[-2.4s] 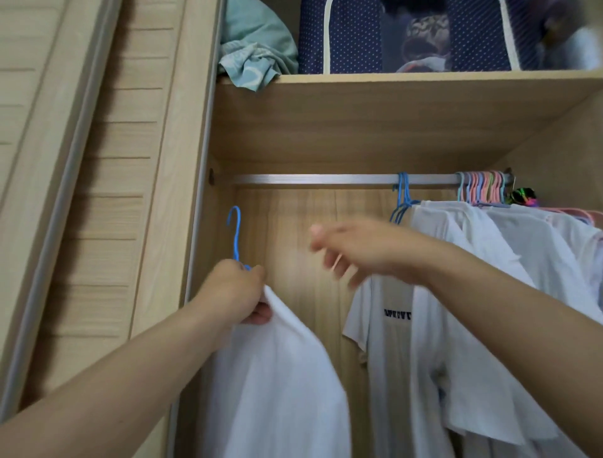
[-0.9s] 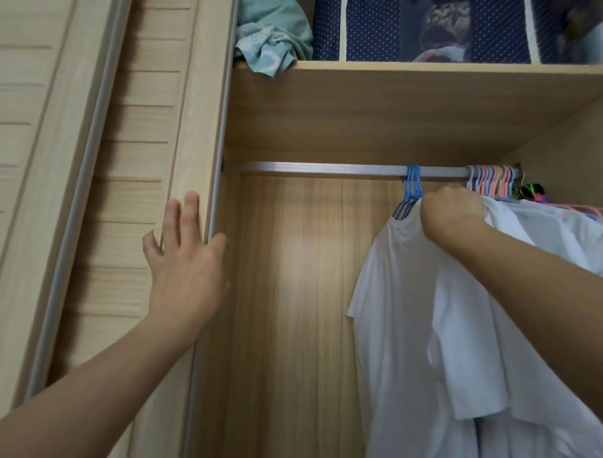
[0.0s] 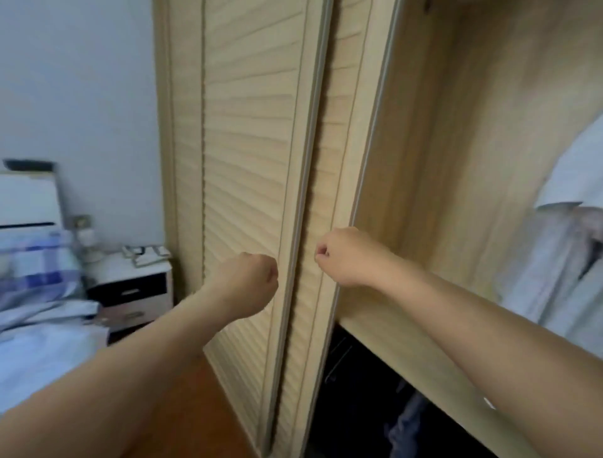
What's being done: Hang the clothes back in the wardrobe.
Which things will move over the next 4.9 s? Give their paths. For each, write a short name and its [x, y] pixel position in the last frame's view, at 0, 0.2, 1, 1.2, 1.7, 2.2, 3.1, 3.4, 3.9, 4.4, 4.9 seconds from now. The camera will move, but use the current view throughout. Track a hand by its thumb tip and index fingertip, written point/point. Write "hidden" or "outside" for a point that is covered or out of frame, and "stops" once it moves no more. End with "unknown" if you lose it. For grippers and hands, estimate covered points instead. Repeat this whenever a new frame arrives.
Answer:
left hand: [273, 272]/[276, 277] [108, 427]/[106, 446] unknown
right hand: [323, 253]/[323, 267] [201, 364]/[199, 378] unknown

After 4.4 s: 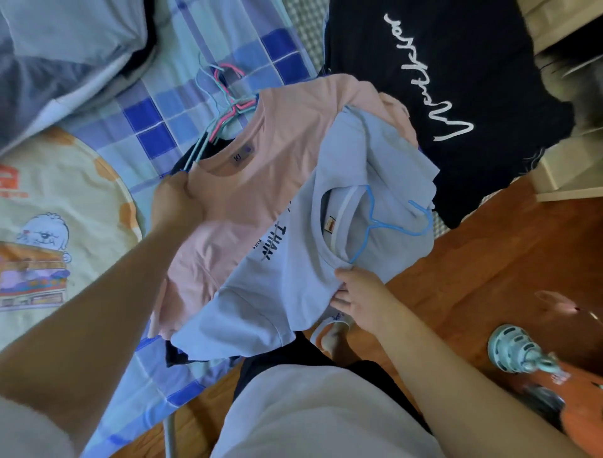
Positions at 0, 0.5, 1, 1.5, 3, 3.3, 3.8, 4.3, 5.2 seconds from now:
light blue printed T-shirt on hanger: [300, 260] [402, 227] [509, 255] hidden hidden hidden hidden hidden hidden
pink T-shirt on hanger: [240, 203] [311, 277] [452, 357] outside outside hidden hidden hidden hidden
left hand: [185, 199]/[191, 197] [354, 356]/[347, 351] outside unknown
right hand: [332, 272]/[329, 268] [364, 289]/[362, 287] outside unknown

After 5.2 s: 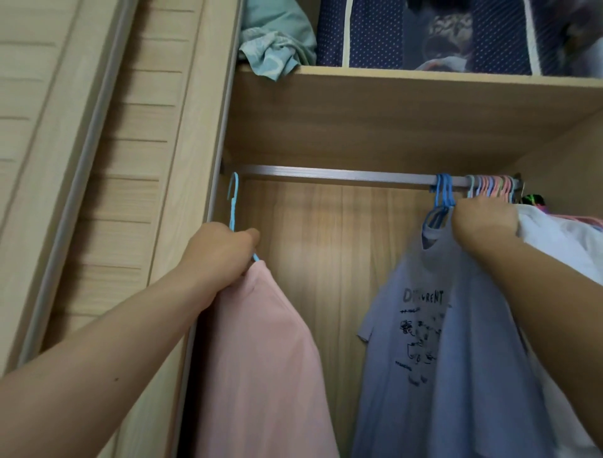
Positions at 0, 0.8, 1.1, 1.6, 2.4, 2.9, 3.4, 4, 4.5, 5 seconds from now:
light blue printed T-shirt on hanger: [443, 345] [508, 381] [508, 381] [508, 381] [508, 381] hidden hidden hidden hidden hidden
pink T-shirt on hanger: [264, 373] [321, 386] [375, 330] [416, 338] [512, 342] hidden hidden hidden hidden hidden
left hand: [251, 235]/[253, 252] [270, 234]/[265, 209] [208, 258]/[215, 208] [201, 256]/[210, 227] [227, 437]/[215, 386] unknown
right hand: [475, 218]/[472, 216] [390, 268]/[378, 266] [420, 183]/[417, 179] [458, 214]/[459, 210] [370, 374]/[361, 389] unknown

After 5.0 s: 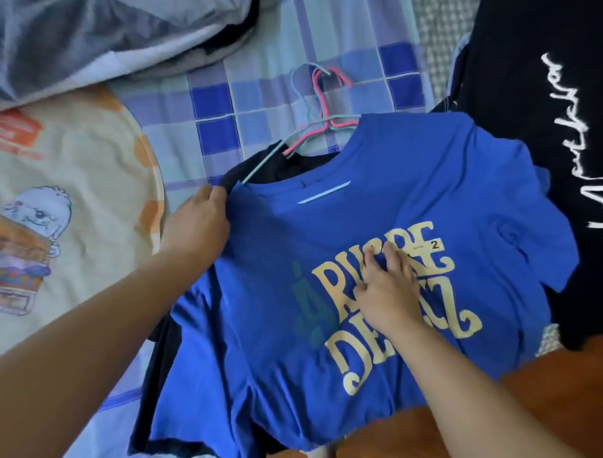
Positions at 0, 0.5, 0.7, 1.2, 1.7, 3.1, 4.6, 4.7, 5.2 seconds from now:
royal blue printed T-shirt on hanger: [353, 274] [383, 296] [396, 298] [389, 299] [389, 303] hidden hidden hidden hidden
black printed T-shirt on pink hanger: [269, 168] [269, 168] [269, 168] [292, 221] [306, 245] hidden hidden hidden hidden
left hand: [213, 211]/[215, 202] [315, 400]/[361, 352] [336, 338]/[345, 330] [247, 182]/[251, 167] [275, 289]/[287, 273] unknown
right hand: [360, 279]/[370, 245] [382, 310]/[373, 290] [392, 337]/[389, 337] [383, 322]/[381, 325] [378, 318]/[379, 320] unknown

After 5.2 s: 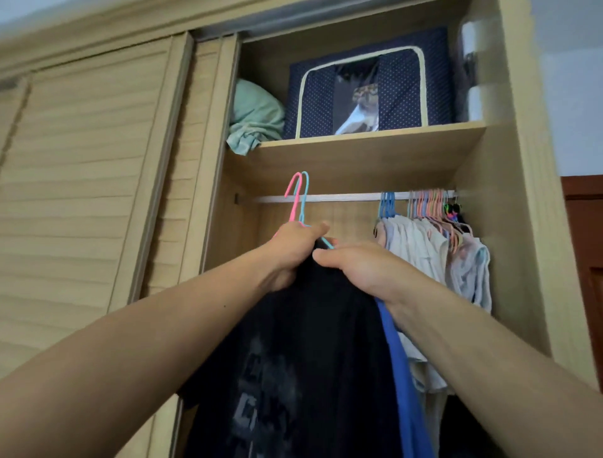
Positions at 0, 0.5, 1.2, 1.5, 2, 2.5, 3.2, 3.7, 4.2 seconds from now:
royal blue printed T-shirt on hanger: [400, 387] [237, 309] [297, 292] [303, 292] [315, 296] [352, 309] [265, 284] stops
black printed T-shirt on pink hanger: [301, 373] [248, 318] [225, 298] [227, 294] [227, 298] [238, 300] [255, 316] [320, 304] [365, 316]
left hand: [327, 227]/[333, 243] [265, 241]/[268, 246] [230, 242]/[241, 250] [232, 242]/[241, 251] [239, 243]/[246, 252] [245, 243]/[251, 249] [266, 246]/[261, 258] [222, 249]/[226, 240] [223, 257]/[222, 257]
right hand: [308, 254]/[308, 257] [256, 250]/[256, 256] [317, 222]/[325, 225] [323, 221]/[331, 224] [353, 233]/[356, 232] [394, 235]/[396, 233] [274, 267]/[274, 268] [335, 222]/[336, 219] [371, 229]/[375, 230]

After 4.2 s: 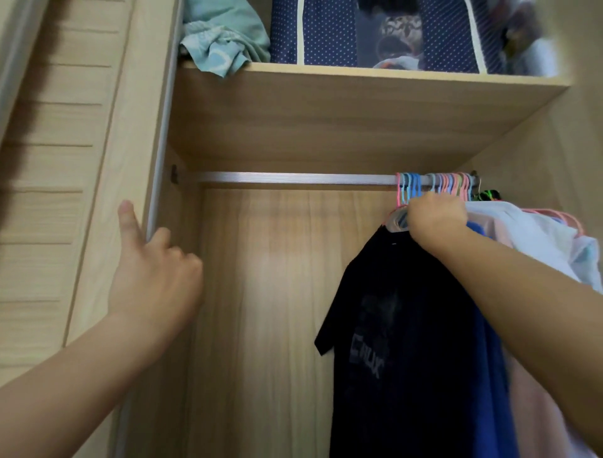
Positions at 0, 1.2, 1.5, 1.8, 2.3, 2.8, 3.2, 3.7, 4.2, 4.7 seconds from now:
black printed T-shirt on pink hanger: [400, 345] [477, 421] hidden hidden hidden hidden hidden hidden hidden hidden
right hand: [426, 219]/[427, 219] outside unknown

